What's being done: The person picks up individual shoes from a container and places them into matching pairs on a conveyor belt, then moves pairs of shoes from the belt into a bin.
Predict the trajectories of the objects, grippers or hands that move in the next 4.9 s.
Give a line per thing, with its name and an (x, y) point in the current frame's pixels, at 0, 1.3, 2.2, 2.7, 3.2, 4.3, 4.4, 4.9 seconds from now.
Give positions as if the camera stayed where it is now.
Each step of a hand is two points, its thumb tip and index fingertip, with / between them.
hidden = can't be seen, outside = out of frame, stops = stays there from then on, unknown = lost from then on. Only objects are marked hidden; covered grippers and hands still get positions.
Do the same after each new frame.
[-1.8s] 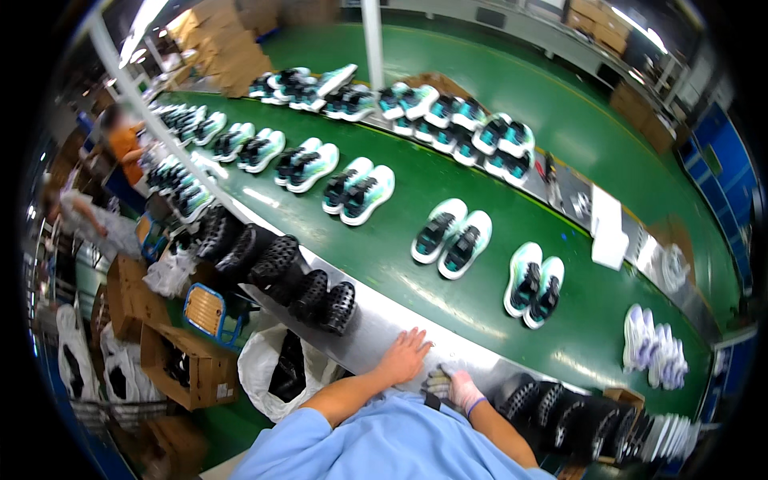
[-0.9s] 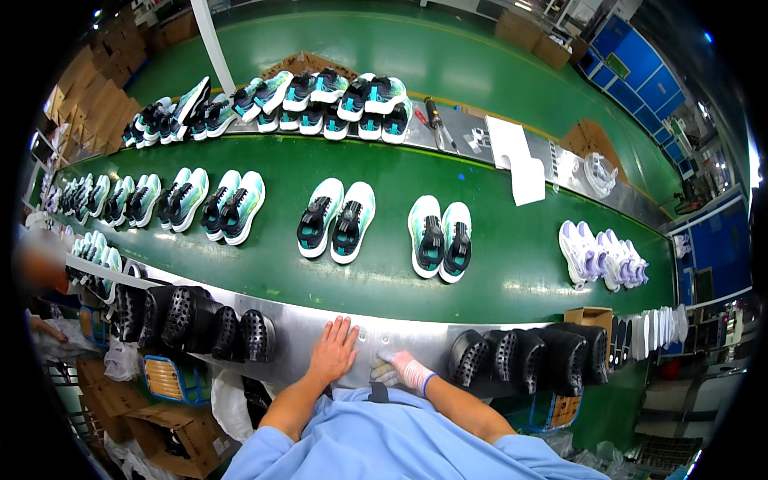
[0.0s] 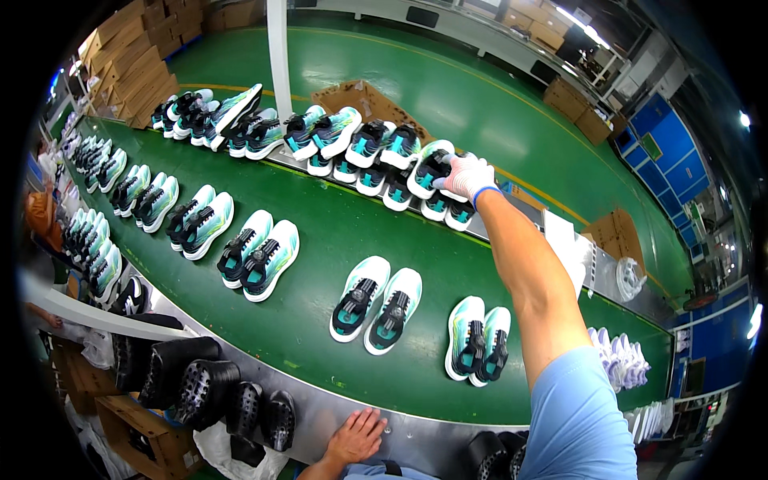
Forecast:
pair of white and teal sneakers: (442, 170) (479, 161) (536, 352) (534, 356) (532, 356) (526, 365) stops
right hand: (436, 186)/(449, 162) (482, 176)/(490, 164) (532, 384)/(536, 373) (548, 356)/(567, 354) (530, 347)/(549, 344) (406, 382)/(400, 389) (401, 402)/(394, 414) (406, 417)/(393, 427)

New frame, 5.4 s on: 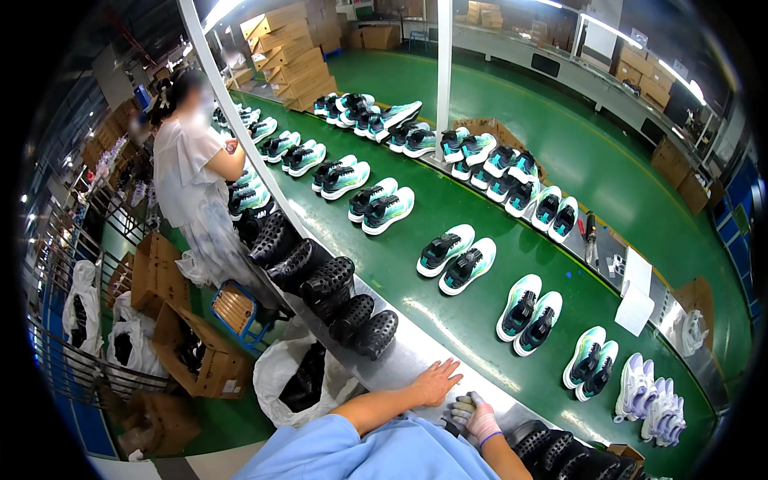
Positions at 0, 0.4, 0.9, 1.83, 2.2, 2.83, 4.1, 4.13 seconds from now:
white and teal sneaker: (520, 307) (520, 307) (520, 307) (520, 307) (511, 297) (506, 289) stops
left hand: (442, 392)/(461, 373) (443, 394)/(461, 375) (440, 395)/(458, 376) (496, 339)/(503, 315) (494, 324)/(491, 314) (479, 302)/(477, 296) (416, 272)/(422, 260) (417, 273)/(423, 260)

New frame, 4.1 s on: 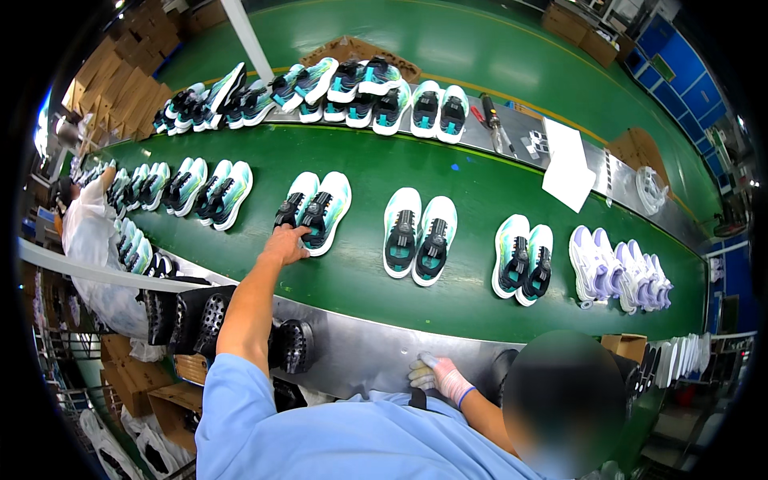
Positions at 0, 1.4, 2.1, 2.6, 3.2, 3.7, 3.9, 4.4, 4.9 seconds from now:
left hand: (305, 251)/(305, 234) (400, 349)/(390, 349) (445, 376)/(436, 378) (386, 376)/(378, 343) (373, 390)/(371, 340) (360, 389)/(365, 335) (358, 388)/(365, 336) (360, 390)/(369, 338) (365, 390)/(373, 340)
right hand: (422, 353)/(411, 368) (500, 260)/(489, 260) (383, 392)/(383, 394) (408, 372)/(416, 349) (410, 381)/(420, 345) (410, 406)/(417, 371) stops

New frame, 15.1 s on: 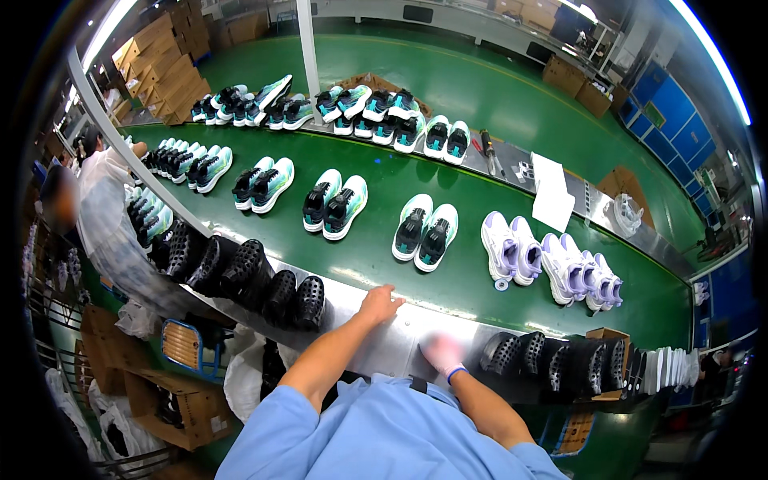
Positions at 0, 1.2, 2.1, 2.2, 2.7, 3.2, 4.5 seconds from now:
pair of white and teal sneakers: (425, 233) (417, 236) (407, 221) stops
white and teal sneaker: (320, 199) (320, 199) (320, 199) (316, 200) (301, 209) (306, 201) (301, 212)
left hand: (403, 304)/(391, 289) (396, 252)/(390, 245) (310, 211)/(304, 190) (311, 210)/(310, 188) (290, 204)/(295, 194) (306, 204)/(300, 192) (271, 213)/(266, 212)
right hand: (421, 346)/(429, 344) (429, 341)/(435, 346) (431, 341)/(443, 351) (432, 342)/(443, 351) (434, 342)/(445, 352) (437, 342)/(448, 351) (440, 342)/(452, 351)

